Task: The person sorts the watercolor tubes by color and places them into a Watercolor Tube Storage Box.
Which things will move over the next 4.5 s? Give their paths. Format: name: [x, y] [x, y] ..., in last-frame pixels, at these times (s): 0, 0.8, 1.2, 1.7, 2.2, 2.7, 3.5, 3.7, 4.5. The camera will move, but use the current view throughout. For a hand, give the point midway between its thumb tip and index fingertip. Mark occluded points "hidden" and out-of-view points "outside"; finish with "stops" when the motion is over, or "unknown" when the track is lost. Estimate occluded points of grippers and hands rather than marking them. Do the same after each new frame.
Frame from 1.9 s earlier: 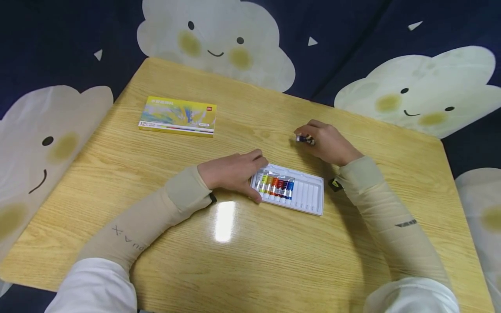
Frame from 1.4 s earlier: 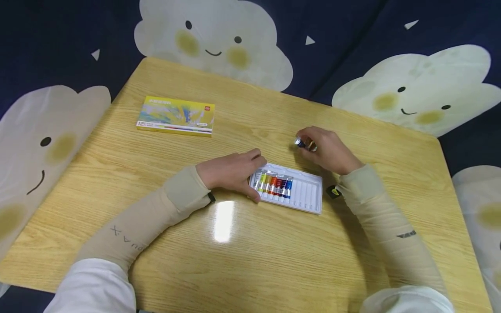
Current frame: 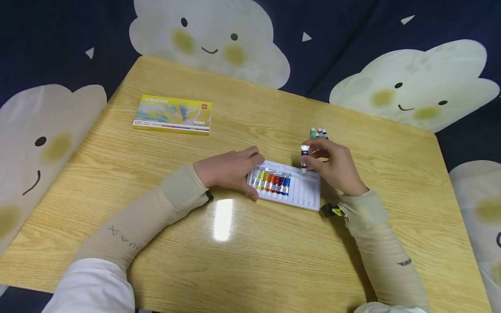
dark blue paint tube: [305, 156] [300, 174] [297, 179] [295, 183] [294, 184] stops
right hand: [303, 154] [300, 170] [298, 174] [297, 178] [296, 181] stops

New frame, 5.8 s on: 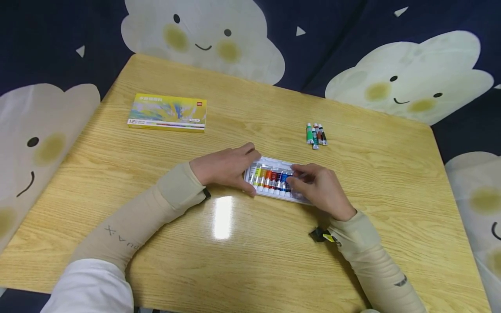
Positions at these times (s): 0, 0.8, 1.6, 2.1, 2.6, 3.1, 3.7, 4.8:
right hand: [292, 174] [306, 156] [318, 136] [322, 131] [322, 125] [316, 126] [310, 132] [309, 134]

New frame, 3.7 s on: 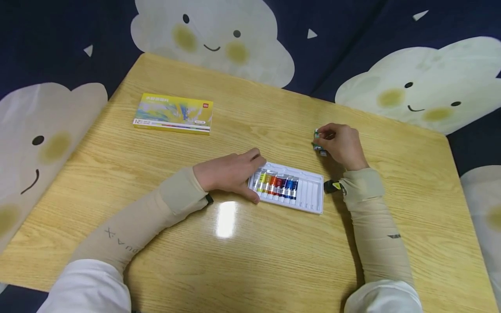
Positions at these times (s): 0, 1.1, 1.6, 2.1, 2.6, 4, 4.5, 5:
light green paint tube: [317, 139] [317, 139] [306, 142] [310, 141] [312, 141] [313, 144] [314, 148] [314, 154]
right hand: [318, 137] [317, 139] [309, 144] [311, 144] [312, 143] [312, 137] [313, 140] [315, 146]

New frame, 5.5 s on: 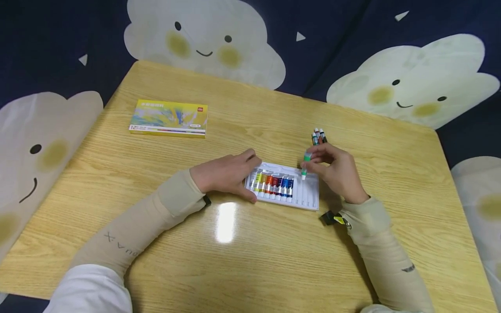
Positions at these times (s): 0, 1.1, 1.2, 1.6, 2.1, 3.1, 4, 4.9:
light green paint tube: [305, 166] [299, 186] stops
right hand: [307, 158] [301, 178] [301, 179] [299, 180] [299, 181] [298, 186] [303, 181] [308, 176]

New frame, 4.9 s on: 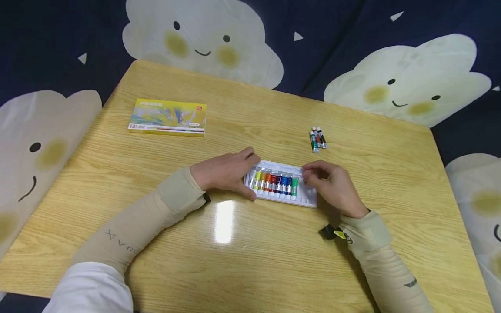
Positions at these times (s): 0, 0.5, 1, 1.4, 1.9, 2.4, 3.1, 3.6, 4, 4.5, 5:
dark green paint tube: [314, 142] [314, 142] [314, 142] [314, 142] [314, 142] [314, 142] [312, 142] [308, 142] [306, 145] [309, 149] [312, 153]
right hand: [306, 173] [315, 164] [320, 154] [326, 143] [327, 140] [322, 139] [314, 141] [310, 144] [309, 145] [309, 148] [312, 151]

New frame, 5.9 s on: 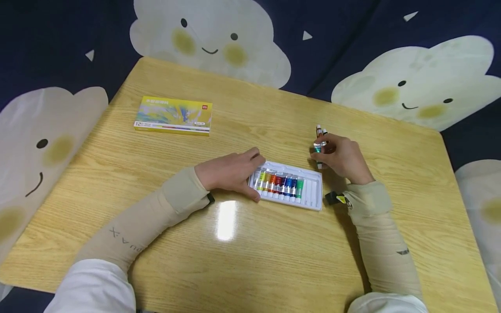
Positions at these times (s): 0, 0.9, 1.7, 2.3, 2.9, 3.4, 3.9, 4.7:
dark green paint tube: [319, 156] [313, 171] [308, 181] [306, 185] stops
right hand: [315, 151] [310, 164] [309, 176] [307, 182] [308, 183] stops

